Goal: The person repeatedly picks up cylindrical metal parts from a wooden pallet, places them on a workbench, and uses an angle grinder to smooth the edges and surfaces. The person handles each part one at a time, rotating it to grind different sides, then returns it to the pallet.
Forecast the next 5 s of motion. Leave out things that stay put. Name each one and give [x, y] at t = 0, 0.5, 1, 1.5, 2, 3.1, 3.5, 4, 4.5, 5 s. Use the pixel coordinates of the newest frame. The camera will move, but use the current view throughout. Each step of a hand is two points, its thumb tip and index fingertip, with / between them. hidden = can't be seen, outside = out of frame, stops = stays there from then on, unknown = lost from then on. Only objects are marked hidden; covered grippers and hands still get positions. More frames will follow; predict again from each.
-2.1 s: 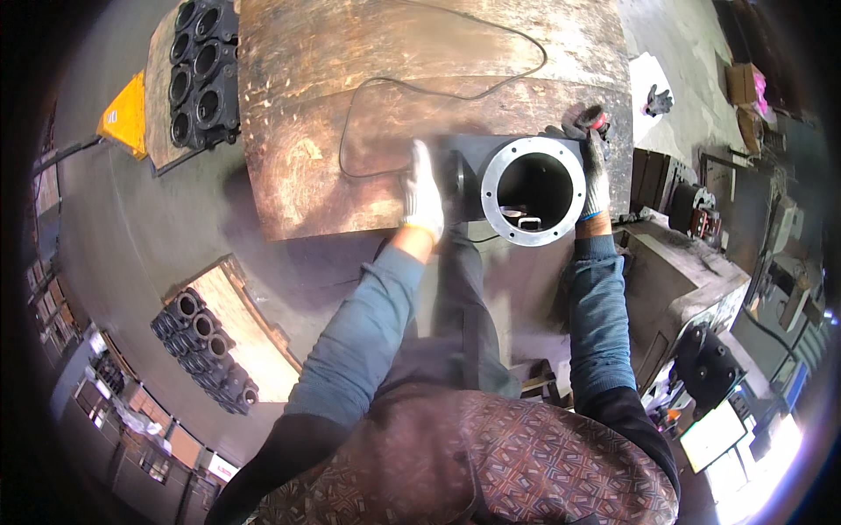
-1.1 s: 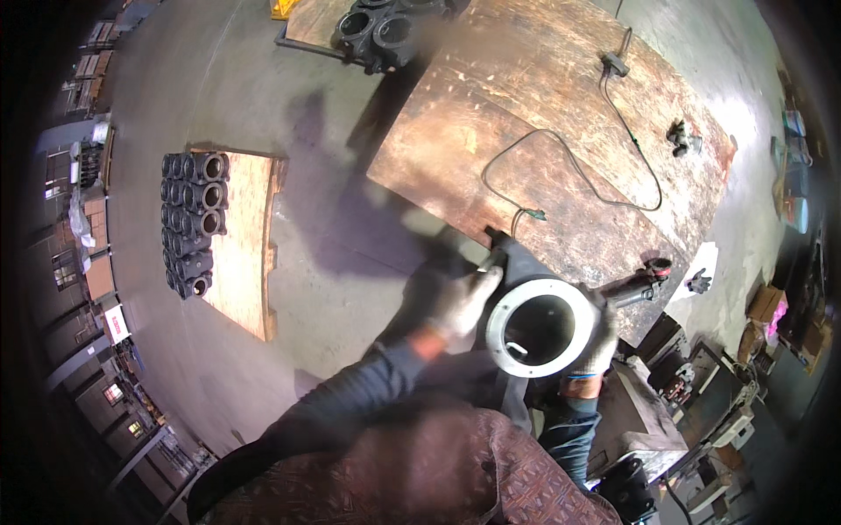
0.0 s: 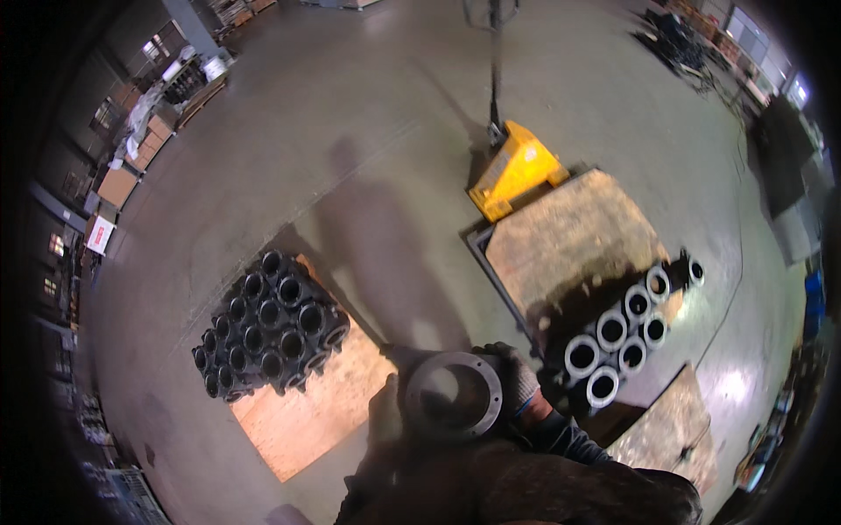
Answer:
black cast metal housing with round flange: [449, 391] [380, 163] [384, 60] [424, 18] outside outside outside outside outside outside
left hand: [390, 374]/[410, 380] [345, 164]/[358, 178] [359, 60]/[370, 69] [412, 10]/[412, 21] outside outside outside outside outside outside
right hand: [479, 373]/[479, 354] [396, 141]/[394, 142] [402, 49]/[403, 49] [444, 10]/[440, 11] outside/[488, 1] outside outside outside outside [644, 2]/[643, 1]

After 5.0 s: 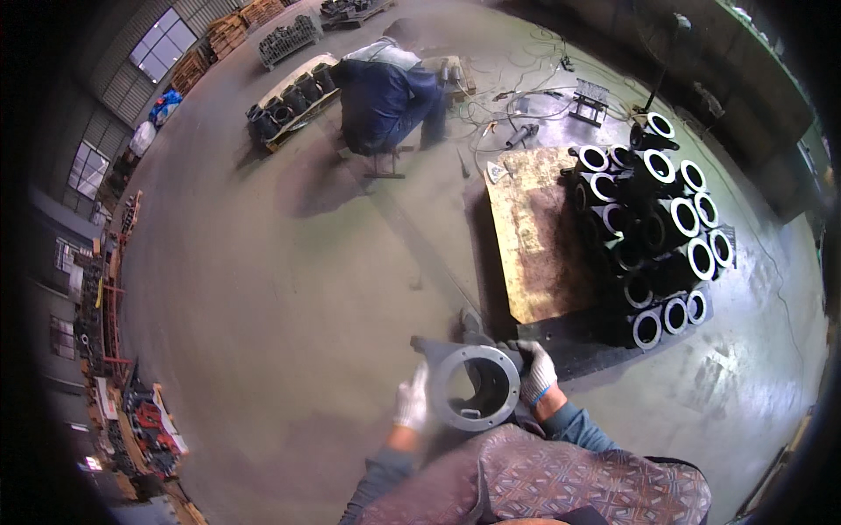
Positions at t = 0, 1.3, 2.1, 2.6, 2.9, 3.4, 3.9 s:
black cast metal housing with round flange: [470, 382] [510, 147] [541, 162] stops
dark gray corded angle grinder: [522, 135] [522, 135] [522, 135] [525, 142] [518, 130] [516, 103] [520, 121]
left hand: [421, 367]/[424, 368] [496, 129]/[493, 141] [529, 153]/[526, 155] [524, 154]/[513, 149] [516, 136]/[513, 142] [498, 119]/[497, 116] [495, 138]/[494, 136]
right hand: [521, 339]/[509, 338] [544, 151]/[540, 149] [570, 169]/[567, 167] [576, 174]/[571, 174] [573, 143]/[581, 147] [514, 107]/[517, 111] [520, 128]/[522, 135]

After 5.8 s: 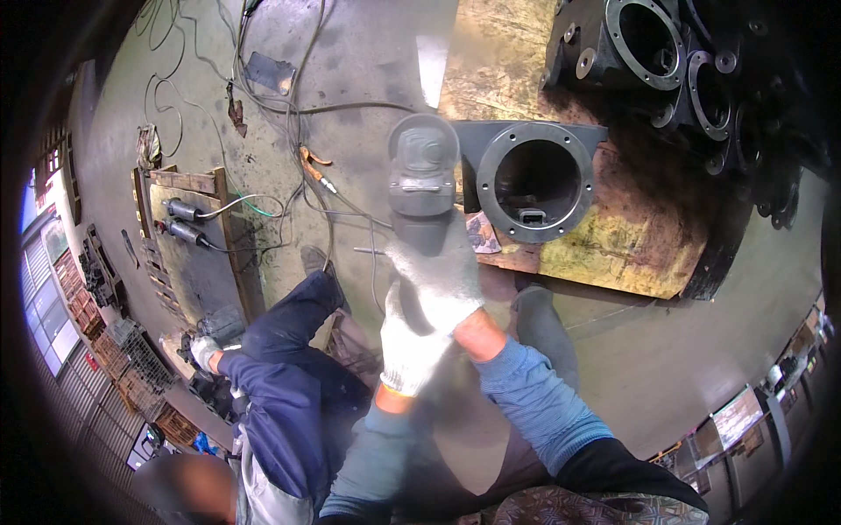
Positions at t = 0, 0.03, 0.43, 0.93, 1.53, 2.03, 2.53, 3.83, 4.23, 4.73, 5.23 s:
left hand: [452, 323]/[400, 279] [453, 323]/[400, 279] [455, 318]/[403, 277] [451, 315]/[396, 279] [444, 314]/[392, 276] [441, 324]/[389, 288] [447, 314]/[395, 270] [441, 320]/[387, 281] [442, 312]/[387, 267] stops
right hand: [394, 243]/[423, 215] [394, 241]/[424, 215] [389, 242]/[428, 206] [387, 240]/[427, 204] [385, 235]/[425, 198] [379, 249]/[420, 208] [389, 234]/[420, 204] [376, 248]/[414, 208] [383, 233]/[421, 202] [377, 236]/[414, 204] [379, 240]/[417, 206]

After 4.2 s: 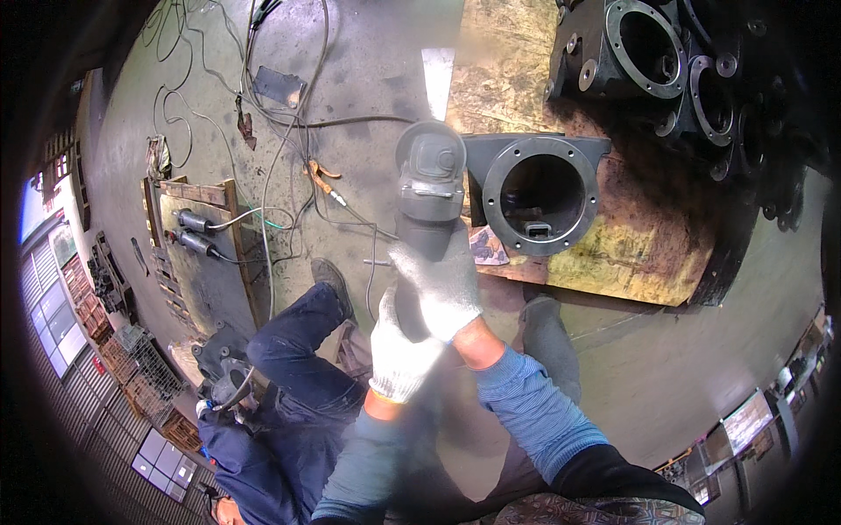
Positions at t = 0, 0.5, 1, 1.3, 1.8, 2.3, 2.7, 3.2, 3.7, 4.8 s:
dark gray corded angle grinder: [428, 219] [420, 226] [424, 225] [427, 219] [430, 216] [402, 248] [399, 247] [398, 258] [424, 249] [432, 237]
left hand: [449, 325]/[395, 281] [446, 329]/[394, 288] [449, 329]/[396, 287] [449, 327]/[398, 285] [450, 324]/[404, 281] [441, 343]/[382, 309] [437, 337]/[390, 307] [441, 324]/[411, 307] [444, 339]/[399, 296] [449, 332]/[403, 289]
right hand: [390, 249]/[428, 217] [385, 252]/[421, 220] [387, 256]/[423, 222] [390, 248]/[427, 213] [391, 245]/[426, 213] [369, 280]/[405, 234] [371, 278]/[409, 237] [377, 282]/[398, 256] [380, 268]/[410, 239] [389, 256]/[423, 234]

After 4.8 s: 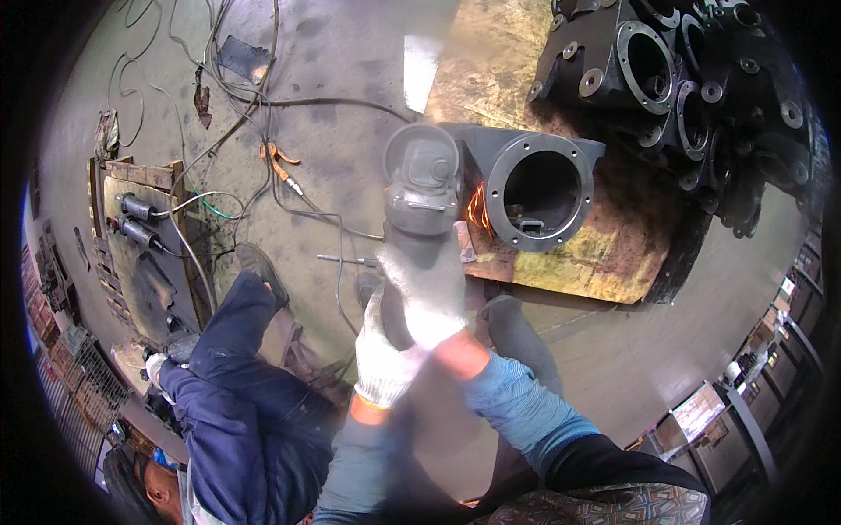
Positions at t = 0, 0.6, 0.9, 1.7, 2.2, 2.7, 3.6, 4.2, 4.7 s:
dark gray corded angle grinder: [419, 230] [425, 225] [421, 226] [346, 248] [324, 204] [366, 247] [361, 184] [366, 192] [366, 192]
left hand: [434, 333]/[380, 287] [437, 330]/[381, 283] [432, 332]/[377, 284] [391, 317]/[346, 296] [353, 243]/[322, 232] [393, 317]/[351, 292] [362, 229]/[339, 205] [414, 466]/[393, 455] [459, 480]/[446, 469]
right hand: [378, 249]/[409, 226] [380, 246]/[407, 219] [385, 250]/[403, 221] [345, 290]/[372, 242] [382, 280]/[400, 254] [358, 244]/[381, 235] [416, 235]/[450, 183] [493, 273]/[488, 223] [660, 392]/[658, 396]

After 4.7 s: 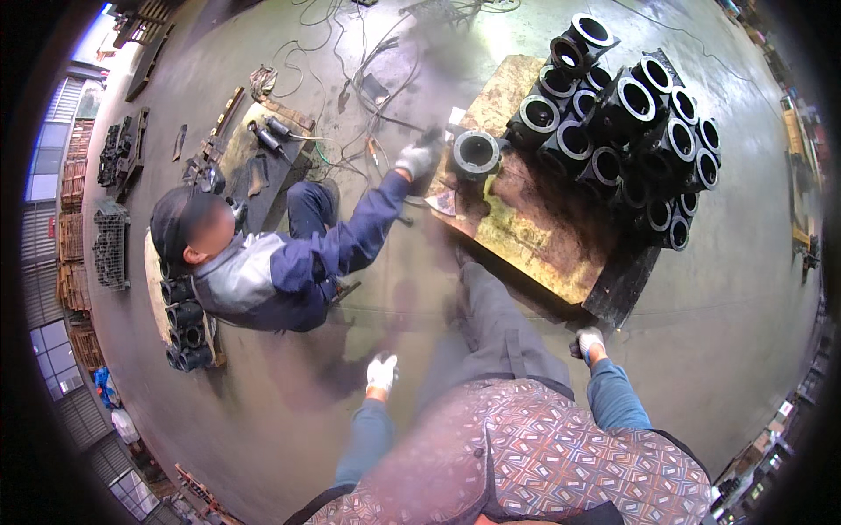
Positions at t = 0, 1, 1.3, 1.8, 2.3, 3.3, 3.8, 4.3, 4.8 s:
black cast metal housing with round flange: [474, 155] [474, 155] [474, 155] [474, 155] [474, 155] [474, 155] [484, 161] [487, 198] [581, 335]
left hand: [394, 357]/[388, 351] [442, 370]/[437, 368] [446, 370]/[440, 368] [446, 367]/[443, 365] [423, 322]/[420, 319] [438, 155]/[440, 160] [457, 154]/[456, 160] [461, 180]/[458, 181] [572, 296]/[568, 293]
right hand: [577, 331]/[575, 335] [622, 314]/[618, 317] [621, 308]/[618, 309] [619, 302]/[616, 304] [606, 298]/[601, 298] [519, 146]/[517, 157] [519, 149]/[513, 152] [524, 209]/[520, 206] [597, 366]/[594, 355]

